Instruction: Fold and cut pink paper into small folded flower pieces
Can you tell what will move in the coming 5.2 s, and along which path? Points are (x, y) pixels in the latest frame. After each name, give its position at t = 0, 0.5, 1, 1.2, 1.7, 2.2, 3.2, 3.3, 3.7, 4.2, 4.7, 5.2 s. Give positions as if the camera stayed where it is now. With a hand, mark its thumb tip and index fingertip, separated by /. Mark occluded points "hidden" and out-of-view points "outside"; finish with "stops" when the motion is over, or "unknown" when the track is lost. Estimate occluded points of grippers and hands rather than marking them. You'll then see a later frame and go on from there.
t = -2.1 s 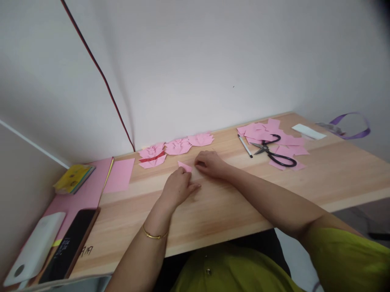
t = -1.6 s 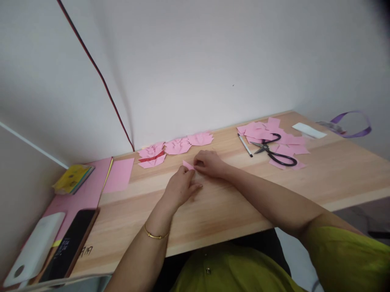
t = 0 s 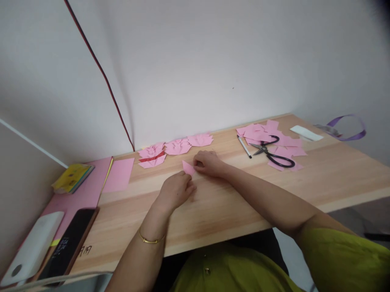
left hand: (192, 186)/(190, 187) (194, 183)/(193, 183) (190, 186)/(188, 191) (189, 186)/(187, 193) (188, 188)/(183, 196) (193, 184)/(193, 181) (198, 185)/(193, 185) (198, 185)/(193, 184) (197, 186)/(193, 183) (197, 188)/(194, 179) stops
right hand: (197, 167)/(197, 166) (196, 167)/(197, 167) (197, 166)/(197, 167) (196, 167)/(197, 166) (197, 166)/(198, 166) (198, 166)/(198, 166) (195, 170)/(196, 165) (195, 169)/(197, 163) (198, 164)/(198, 164) (192, 168)/(189, 167) (197, 167)/(194, 169) (203, 168)/(200, 171)

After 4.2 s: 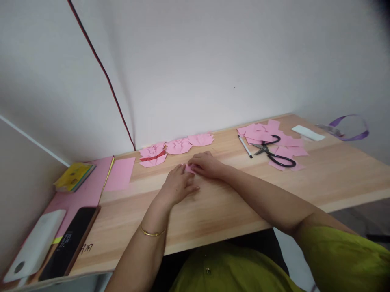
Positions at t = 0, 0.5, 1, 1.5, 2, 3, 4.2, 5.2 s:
folded pink paper triangle: (190, 169) (192, 169) (194, 169) (194, 169) (197, 173) (197, 178) (197, 177) (194, 178)
left hand: (197, 188)/(194, 179) (197, 187)/(193, 178) (196, 187)/(192, 177) (202, 193)/(198, 178) (203, 191)/(193, 181) (194, 176)/(195, 175) (192, 180)/(194, 174) (182, 186)/(187, 187)
right hand: (193, 168)/(189, 167) (197, 167)/(194, 169) (204, 168)/(201, 170) (200, 161)/(202, 163) (200, 173)/(201, 163) (199, 179)/(200, 168) stops

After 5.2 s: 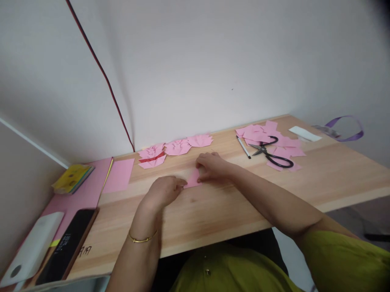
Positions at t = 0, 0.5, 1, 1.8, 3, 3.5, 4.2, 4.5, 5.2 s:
folded pink paper triangle: (193, 179) (192, 179) (192, 179) (197, 180) (194, 174) (194, 177) (195, 179) (194, 178) (188, 167)
left hand: (181, 187)/(186, 188) (184, 181)/(179, 185) (181, 184)/(183, 183) (192, 188)/(193, 191) (190, 181)/(190, 181) (193, 183)/(191, 181) (193, 186)/(190, 184) (194, 186)/(190, 184) (185, 170)/(185, 174)
right hand: (198, 181)/(199, 169) (198, 181)/(199, 169) (198, 181)/(198, 169) (194, 171)/(198, 167) (199, 164)/(198, 164) (196, 170)/(197, 167) (199, 177)/(197, 172) (200, 177)/(196, 172) (194, 167)/(194, 169)

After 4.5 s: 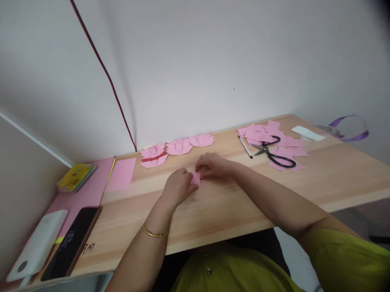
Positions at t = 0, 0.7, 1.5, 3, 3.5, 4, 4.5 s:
folded pink paper triangle: (196, 178) (189, 167) (193, 171) (194, 167) (194, 167) (189, 166) (190, 168)
left hand: (195, 185)/(191, 184) (187, 169)/(187, 174) (187, 168)/(188, 174) (199, 189)/(196, 184) (199, 190)/(197, 183) (203, 189)/(196, 179) (206, 190)/(197, 181)
right hand: (202, 177)/(198, 171) (196, 167)/(196, 168) (196, 163)/(198, 165) (200, 160)/(201, 161) (199, 162)/(200, 162) (197, 166)/(198, 168) (198, 165)/(199, 167)

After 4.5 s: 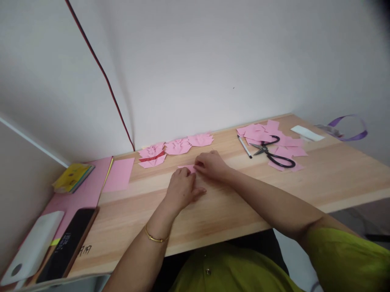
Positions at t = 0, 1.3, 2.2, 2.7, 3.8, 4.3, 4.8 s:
left hand: (205, 191)/(196, 181) (185, 175)/(188, 175) (178, 171)/(180, 175) (172, 171)/(173, 174) (173, 169)/(175, 170) (182, 173)/(184, 175) (181, 170)/(183, 170)
right hand: (197, 165)/(198, 167) (195, 172)/(196, 169) stops

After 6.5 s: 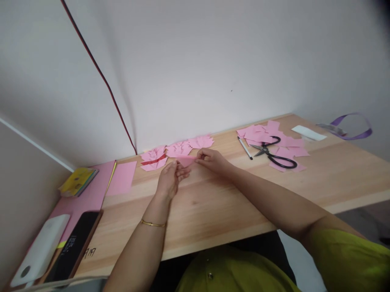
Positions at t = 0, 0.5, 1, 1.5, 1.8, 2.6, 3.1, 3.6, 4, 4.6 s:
folded pink paper triangle: (186, 161) (183, 170) (185, 172) (185, 163) (183, 163) (179, 165) (181, 165) (180, 168) stops
left hand: (176, 160)/(181, 163) (186, 169)/(183, 162) (186, 168)/(183, 164) (169, 159)/(177, 159) (189, 166)/(188, 164) (185, 166)/(182, 159) (186, 167)/(184, 161) (190, 168)/(190, 163) stops
right hand: (196, 160)/(199, 160) (194, 167)/(194, 160) (194, 171)/(200, 174) (193, 166)/(201, 170) (190, 167)/(192, 173) (193, 166)/(188, 166) (191, 167)/(192, 167) (191, 165)/(195, 168) stops

